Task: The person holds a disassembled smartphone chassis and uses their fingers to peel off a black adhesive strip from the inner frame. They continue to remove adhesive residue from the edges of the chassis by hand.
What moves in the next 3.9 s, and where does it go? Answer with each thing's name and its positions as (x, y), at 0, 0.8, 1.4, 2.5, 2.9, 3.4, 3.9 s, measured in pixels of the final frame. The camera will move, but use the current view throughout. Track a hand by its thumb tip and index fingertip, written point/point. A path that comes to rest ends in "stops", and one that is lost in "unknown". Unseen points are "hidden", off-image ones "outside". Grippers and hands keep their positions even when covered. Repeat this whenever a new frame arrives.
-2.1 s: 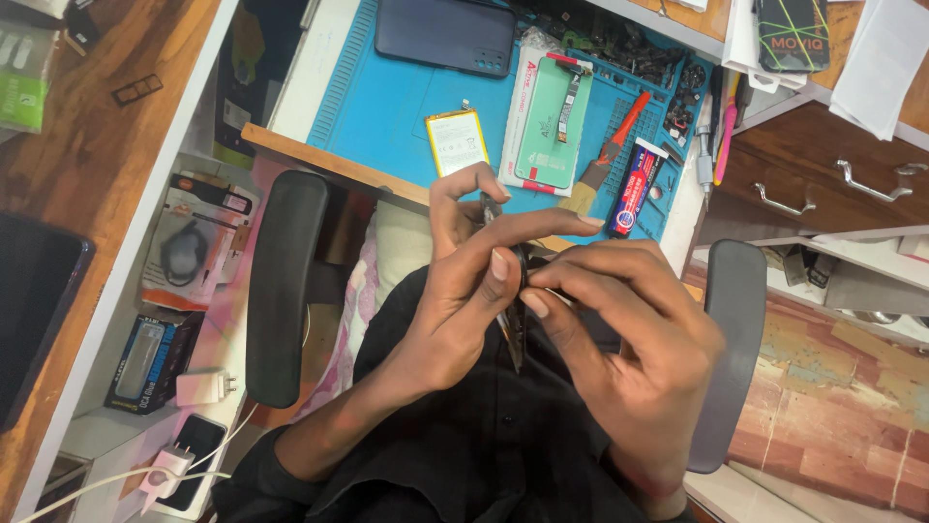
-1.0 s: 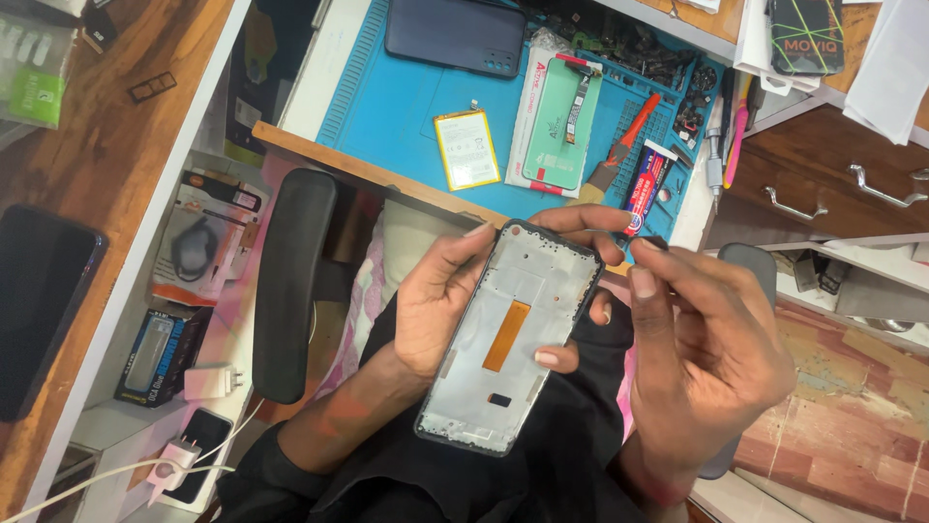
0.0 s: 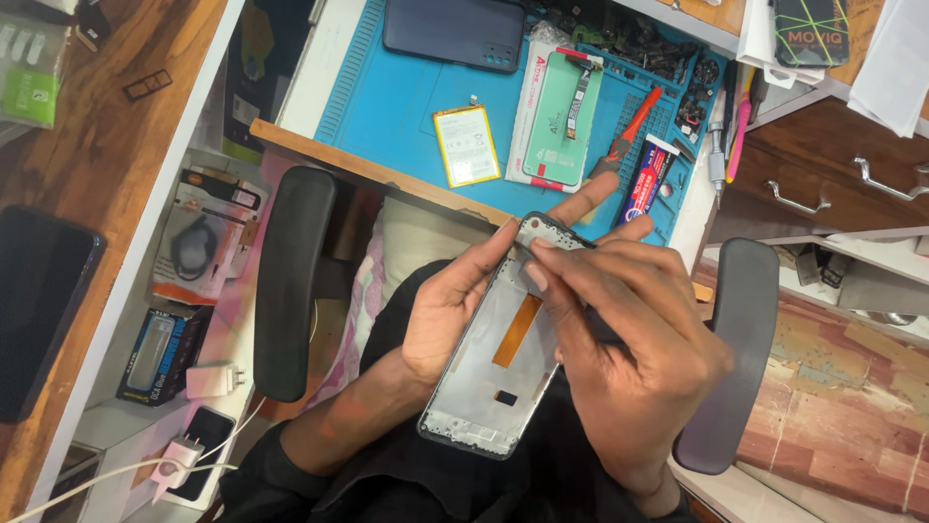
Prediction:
grey smartphone chassis with orange flex cable: (507, 334) (513, 334) (509, 328) (528, 330) (536, 331) (575, 379) (582, 427)
small dark scraper blade: (525, 253) (527, 258) (505, 269) (553, 268) (644, 233) (732, 199) hidden
left hand: (506, 215)/(577, 173) (507, 211)/(605, 189) (504, 206)/(591, 180) (516, 212)/(605, 182) (531, 229)/(605, 198) (591, 287)/(651, 275) (626, 351)/(683, 372)
right hand: (537, 273)/(555, 244) (541, 273)/(554, 245) (517, 285)/(524, 254) (551, 277)/(568, 257) (600, 275)/(616, 262) (729, 210)/(741, 202) (508, 262)/(507, 254)

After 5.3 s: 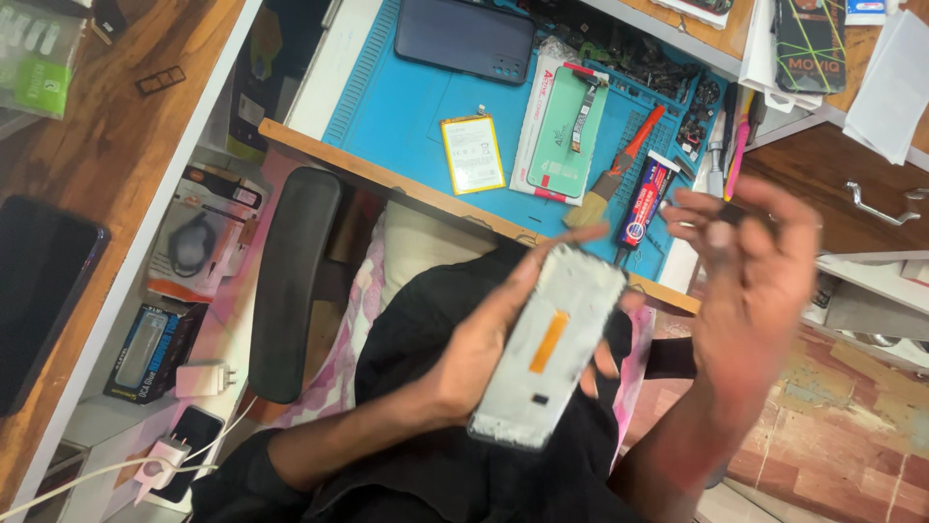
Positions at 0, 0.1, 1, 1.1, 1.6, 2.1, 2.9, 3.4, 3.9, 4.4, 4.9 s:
grey smartphone chassis with orange flex cable: (549, 346) (543, 323) (542, 328) (542, 328) (533, 322) (535, 319) (543, 307) stops
small dark scraper blade: (732, 214) (715, 218) (544, 265) (545, 265) (523, 278) (528, 272) (536, 261) (528, 256) (524, 263) (509, 295) (535, 252)
left hand: (522, 262)/(595, 232) (516, 243)/(586, 200) (523, 233)/(605, 206) (520, 234)/(601, 206) (514, 228)/(591, 196) (510, 226)/(592, 191) (514, 218)/(589, 182) (507, 220)/(583, 185) (508, 215)/(584, 181) (513, 209)/(593, 182) (514, 214)/(594, 185)
right hand: (703, 224)/(716, 195) (699, 246)/(710, 233) (558, 279)/(573, 255) (558, 280)/(572, 255) (532, 291)/(544, 269) (524, 313)/(532, 287) (546, 278)/(561, 250) (538, 271)/(554, 246) (532, 273)/(541, 251) (527, 298)/(532, 274) (543, 264)/(554, 240)

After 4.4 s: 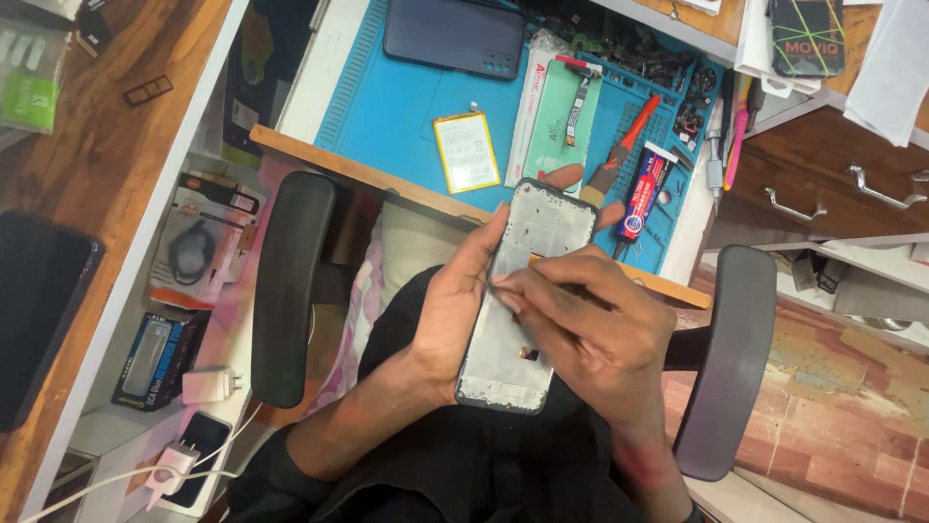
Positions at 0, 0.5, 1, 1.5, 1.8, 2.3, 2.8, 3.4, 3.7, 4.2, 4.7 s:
grey smartphone chassis with orange flex cable: (525, 296) (529, 296) (528, 292) (529, 294) (526, 299) (527, 301) (527, 302) (529, 303) (522, 299) (531, 268) (543, 265)
small dark scraper blade: (495, 288) (519, 243) (517, 241) (519, 243) (518, 248) (506, 272) (521, 257) (514, 265) (497, 284) (486, 303) (518, 274)
left hand: (495, 201)/(576, 170) (496, 206)/(577, 174) (497, 206)/(576, 175) (500, 213)/(573, 187) (498, 207)/(579, 183) (499, 209)/(572, 190) (499, 214)/(578, 190) (499, 212)/(578, 185) (492, 205)/(571, 182) (507, 174)/(579, 160) (513, 169)/(589, 150)
right hand: (513, 290)/(517, 265) (528, 255)/(538, 230) (523, 253)/(531, 231) (526, 255)/(535, 233) (525, 260)/(536, 235) (517, 279)/(524, 255) (526, 269)/(534, 246) (521, 277)/(530, 251) (505, 298)/(511, 270) (497, 311)/(503, 287) (523, 283)/(535, 259)

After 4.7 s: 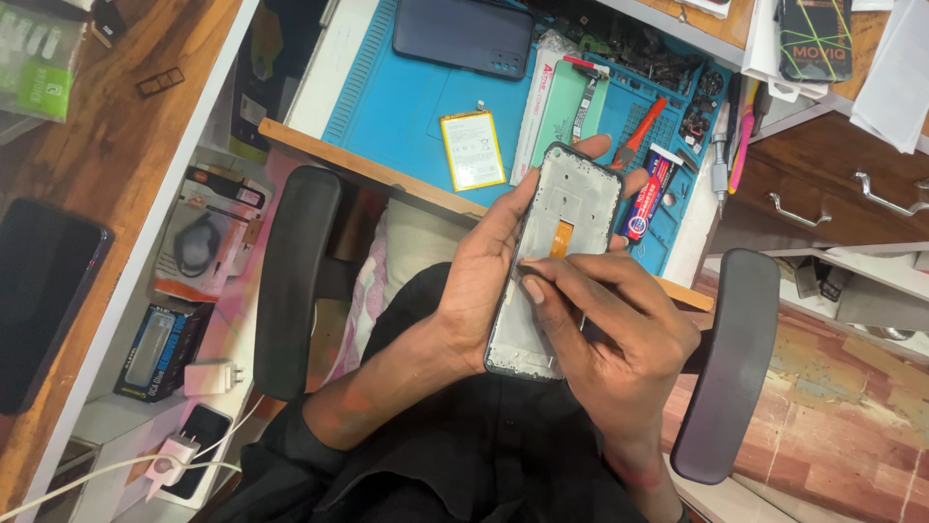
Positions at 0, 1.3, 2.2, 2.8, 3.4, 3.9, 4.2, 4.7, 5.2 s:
small dark scraper blade: (527, 272) (520, 265) (493, 301) (513, 284) (512, 291) (501, 308) (503, 306) (506, 302) (509, 298)
left hand: (524, 167)/(600, 150) (519, 173)/(594, 148) (512, 165)/(588, 143) (518, 167)/(589, 141) (518, 168)/(590, 143) (510, 170)/(580, 143) (512, 170)/(584, 147) (514, 161)/(589, 136) (514, 161)/(585, 134)
right hand: (532, 281)/(544, 257) (527, 278)/(539, 253) (508, 316)/(513, 291) (520, 297)/(532, 273) (521, 302)/(530, 278) (514, 324)/(517, 301) (510, 333)/(513, 311) (508, 325)/(515, 300) (515, 307)/(524, 282)

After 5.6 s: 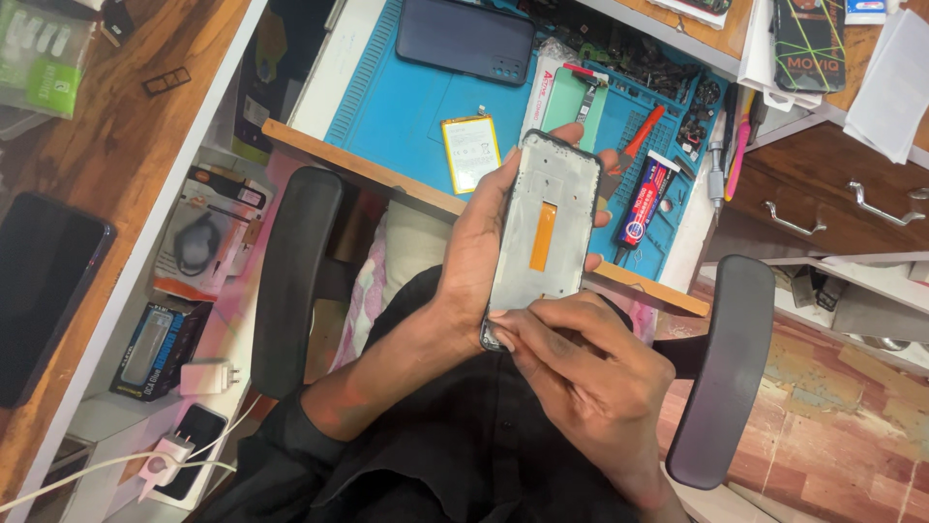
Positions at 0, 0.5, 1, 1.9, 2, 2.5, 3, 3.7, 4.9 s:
small dark scraper blade: (492, 323) (489, 331) (498, 313) (503, 301) (500, 309) (513, 294) (509, 294) (493, 320) (493, 327)
right hand: (503, 335)/(509, 311) (503, 335)/(505, 314) (508, 315)/(513, 291) (511, 315)/(515, 291) (509, 322)/(511, 299) (518, 305)/(525, 282) (512, 307)/(521, 280) (505, 324)/(507, 302) (505, 334)/(502, 311)

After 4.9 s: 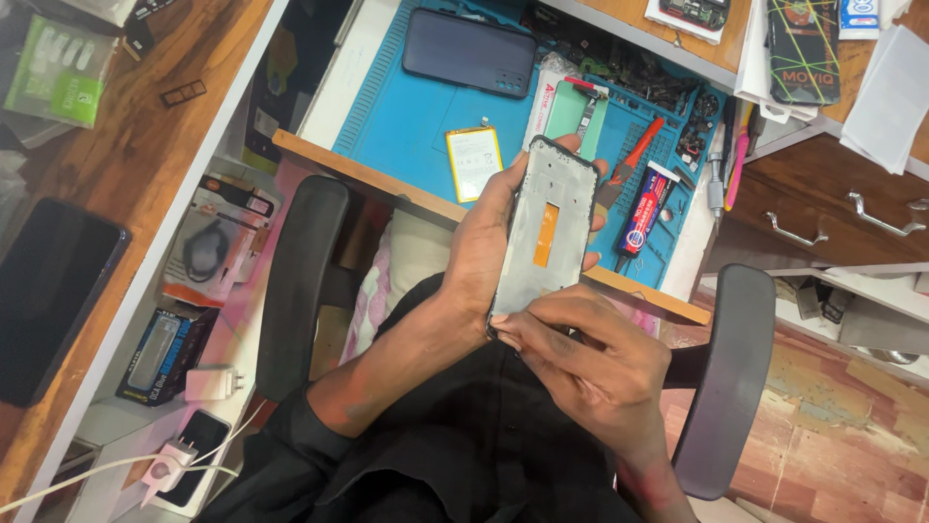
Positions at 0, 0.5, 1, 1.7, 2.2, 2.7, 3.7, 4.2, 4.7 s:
small dark scraper blade: (496, 330) (509, 324) (509, 316) (505, 333) (514, 316) (501, 337) (507, 322) (505, 326) (504, 332)
left hand: (517, 154)/(579, 140) (528, 156)/(585, 143) (527, 155)/(582, 144) (532, 165)/(592, 157) (534, 162)/(593, 152) (536, 168)/(595, 162) (536, 161)/(597, 153) (538, 164)/(595, 158) (538, 167)/(597, 162)
right hand: (508, 338)/(506, 315) (514, 332)/(522, 307) (515, 325)/(521, 302) (512, 338)/(517, 316) (518, 323)/(524, 301) (512, 338)/(513, 317) (514, 332)/(518, 306) (513, 332)/(517, 307) (516, 339)/(514, 313)

